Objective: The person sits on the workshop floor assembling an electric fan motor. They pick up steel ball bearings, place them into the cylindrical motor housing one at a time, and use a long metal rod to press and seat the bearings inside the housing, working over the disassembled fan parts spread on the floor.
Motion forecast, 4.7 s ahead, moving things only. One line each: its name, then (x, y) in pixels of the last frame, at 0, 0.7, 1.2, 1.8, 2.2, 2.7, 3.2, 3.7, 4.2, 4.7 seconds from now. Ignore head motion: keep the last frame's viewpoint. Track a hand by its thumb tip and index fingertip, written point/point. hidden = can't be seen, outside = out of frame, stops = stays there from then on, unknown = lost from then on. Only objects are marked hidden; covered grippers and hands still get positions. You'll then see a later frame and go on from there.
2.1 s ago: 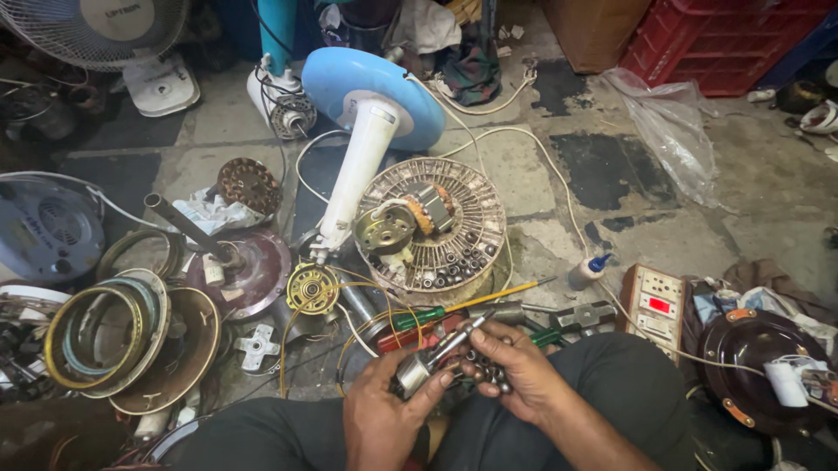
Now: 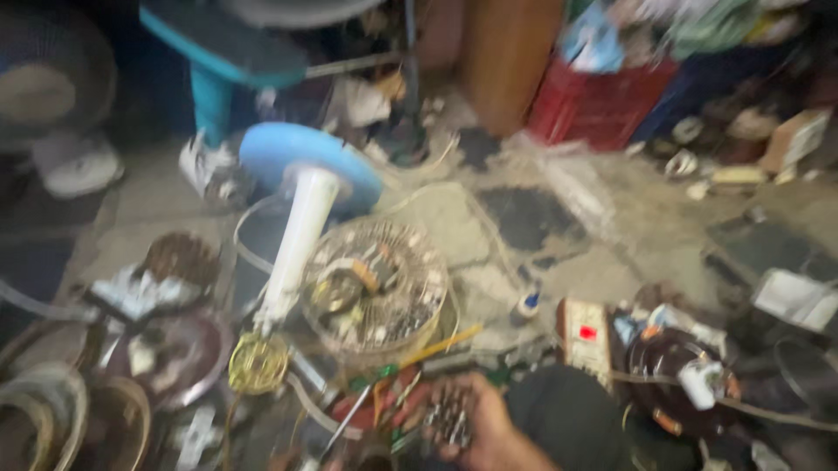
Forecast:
metal rotor with shaft: (327, 451) (353, 458) (350, 467) (346, 460) (346, 463) (352, 466) (361, 460) outside (330, 432) (337, 443)
handful of steel bearings: (448, 416) (444, 416) (442, 424) (440, 430) (442, 429) (443, 444) (442, 439) (446, 413) (427, 463) (431, 444)
left hand: (332, 457)/(304, 445) (387, 461)/(349, 432) outside/(344, 430) (380, 463)/(340, 432) (380, 467)/(339, 433) (384, 464)/(365, 446) (399, 470)/(356, 432) (279, 463)/(312, 448) (337, 434)/(347, 423) (355, 446)/(338, 413)
right hand: (458, 377)/(438, 397) (448, 367)/(429, 396) (436, 375)/(412, 399) (425, 394)/(409, 391) (423, 400)/(409, 395) (419, 420)/(404, 413) (423, 409)/(410, 405) (438, 377)/(424, 383) (416, 416)/(402, 421) (428, 395)/(408, 401)

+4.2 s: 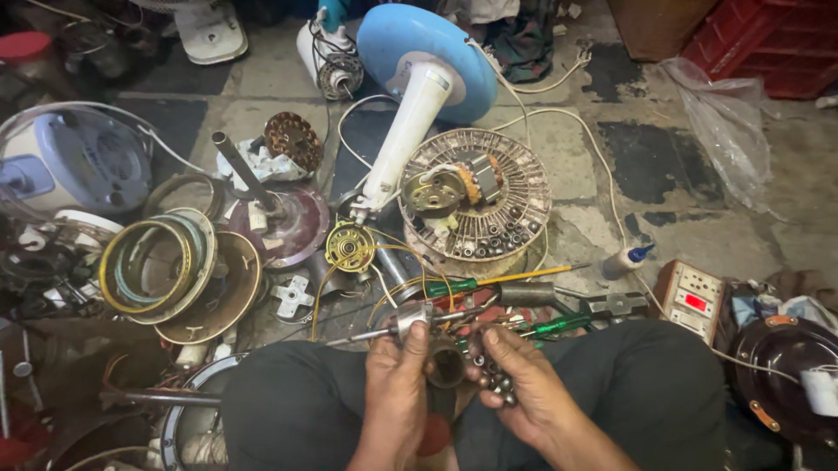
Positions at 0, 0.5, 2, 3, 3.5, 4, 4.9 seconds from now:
metal rotor with shaft: (414, 322) (419, 333) (434, 335) (340, 335) (372, 342) (397, 354) (443, 404)
handful of steel bearings: (496, 375) (504, 361) (491, 371) (488, 360) (507, 373) (502, 375) (498, 375)
left hand: (420, 325)/(430, 319) (436, 340)/(422, 308) (447, 346)/(430, 309) (343, 331)/(344, 311) (379, 340)/(377, 321) (405, 352)/(402, 332) (470, 400)/(463, 382)
right hand: (495, 332)/(479, 333) (511, 316)/(488, 316) (473, 337)/(467, 327) (463, 360)/(457, 341) (499, 344)/(472, 334) (497, 342)/(475, 336) (503, 344)/(467, 337)

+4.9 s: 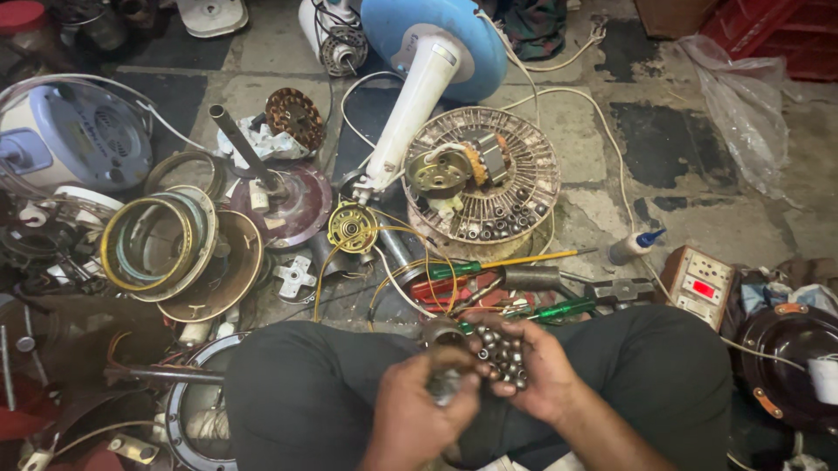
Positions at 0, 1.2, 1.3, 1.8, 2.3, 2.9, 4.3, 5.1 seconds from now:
metal rotor with shaft: (444, 383) (453, 370) (437, 360) (422, 348) (419, 342) (421, 343) (366, 356) outside
handful of steel bearings: (500, 356) (503, 384) (506, 380) (500, 374) (498, 381) (485, 382) (581, 351) (567, 365)
left hand: (472, 380)/(465, 362) (473, 366)/(469, 338) (460, 351)/(456, 332) (407, 329)/(415, 320) (393, 326)/(406, 317) (396, 326)/(414, 317) (337, 330)/(364, 330) outside/(434, 454)
right hand: (506, 325)/(470, 318) (491, 342)/(473, 353) (493, 340)/(478, 349) (492, 345)/(472, 330) (484, 346)/(470, 335) (464, 353)/(456, 340) (598, 313)/(576, 321) (573, 323)/(555, 335)

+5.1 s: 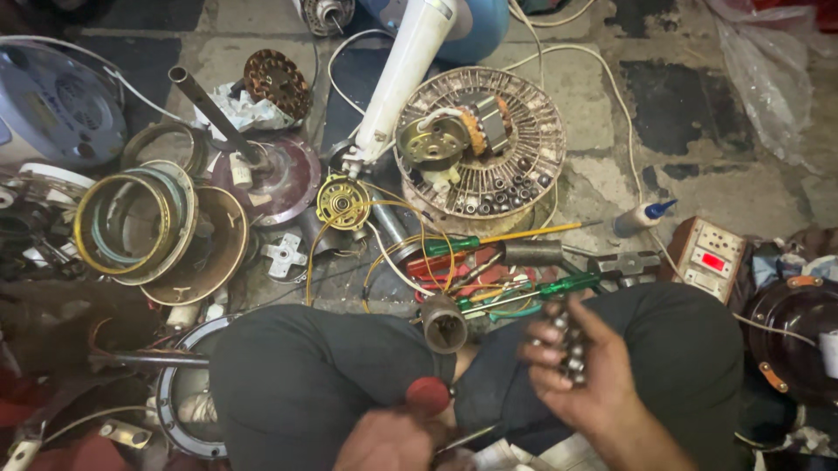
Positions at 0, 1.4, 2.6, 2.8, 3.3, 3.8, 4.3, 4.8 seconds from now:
metal rotor with shaft: (429, 453) (434, 425) stops
handful of steel bearings: (568, 345) (536, 335) (525, 331) (527, 335) (532, 335) (539, 329) (534, 335) (537, 329)
hollow metal cylinder housing: (444, 327) hidden (377, 283) (377, 287) (369, 269) stops
left hand: (445, 457)/(431, 434) (409, 281)/(470, 284) (394, 301)/(362, 265) (393, 303)/(367, 283) (450, 323)/(448, 320) (456, 316)/(453, 313) (504, 316)/(500, 293) (495, 329)/(501, 317)
right hand: (575, 301)/(556, 314) (548, 296)/(527, 308) (533, 293)/(513, 302) (537, 298)/(517, 307) (543, 297)/(520, 302) (561, 296)/(524, 288) (557, 299)/(519, 293) (564, 299)/(519, 277)

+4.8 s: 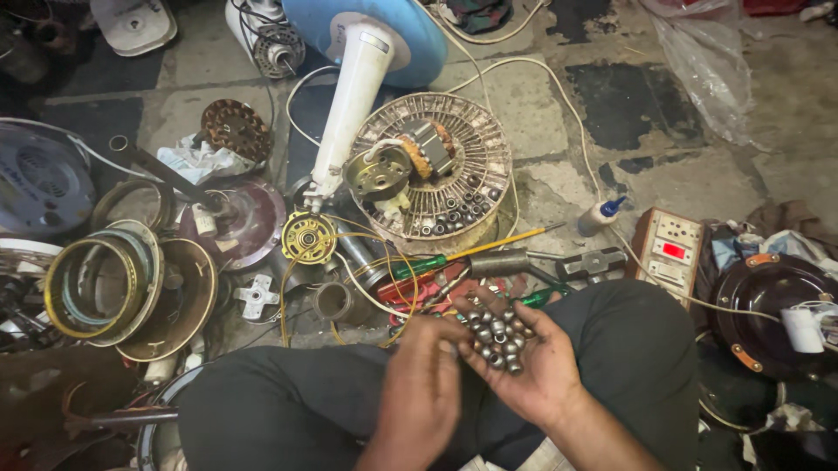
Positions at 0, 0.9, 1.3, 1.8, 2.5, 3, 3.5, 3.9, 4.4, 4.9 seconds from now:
handful of steel bearings: (498, 339) (452, 288) (464, 285) (466, 286) (467, 288) (468, 283) (461, 287) (462, 290) (446, 284) (444, 289)
left hand: (451, 346)/(455, 333) (333, 297)/(319, 286) (452, 326)/(445, 302) (481, 330)/(468, 305) (348, 301)/(343, 296) (327, 287)/(323, 285) (461, 334)/(481, 304) (460, 312)/(453, 307) (475, 316)/(470, 306) (465, 327)/(465, 307)
right hand: (519, 306)/(476, 291) (473, 256)/(437, 240) (483, 255)/(448, 238) (486, 261)/(444, 239) (492, 259)/(454, 235) (490, 256)/(454, 234) (485, 263)/(440, 243) (486, 264)/(442, 243) (479, 266)/(433, 252) (476, 267)/(428, 255)

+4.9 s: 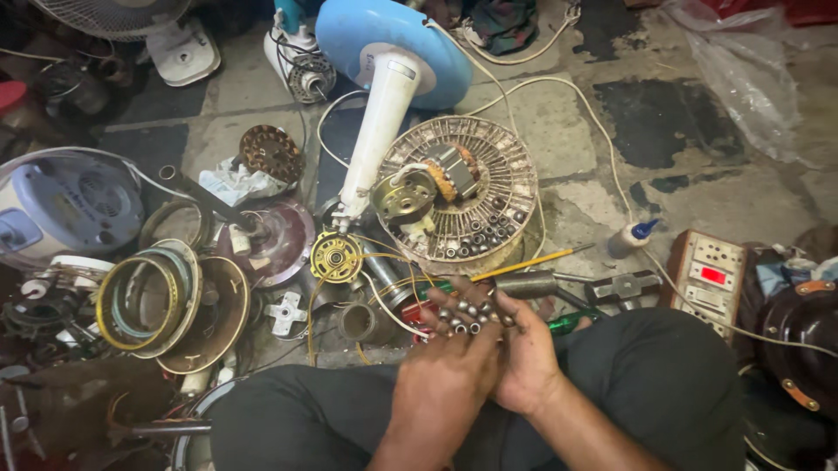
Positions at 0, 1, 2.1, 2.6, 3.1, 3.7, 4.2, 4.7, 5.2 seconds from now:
handful of steel bearings: (469, 315) (485, 321) (490, 323) (491, 326) (491, 323) (449, 329) (440, 348) (440, 354) (453, 357)
left hand: (490, 356)/(490, 335) (368, 314)/(351, 308) (442, 354)/(428, 335) (456, 350)/(448, 329) (399, 336)/(400, 320) (406, 305)/(430, 279) (406, 323)/(437, 286) (416, 321)/(437, 294) (408, 319)/(445, 294)
right hand: (502, 294)/(452, 280) (510, 291)/(464, 277) (520, 291)/(472, 268) (516, 292)/(467, 271) (514, 294)/(471, 272) (511, 283)/(482, 265) (490, 307)/(477, 285) (447, 360)/(427, 330) (364, 331)/(352, 308)

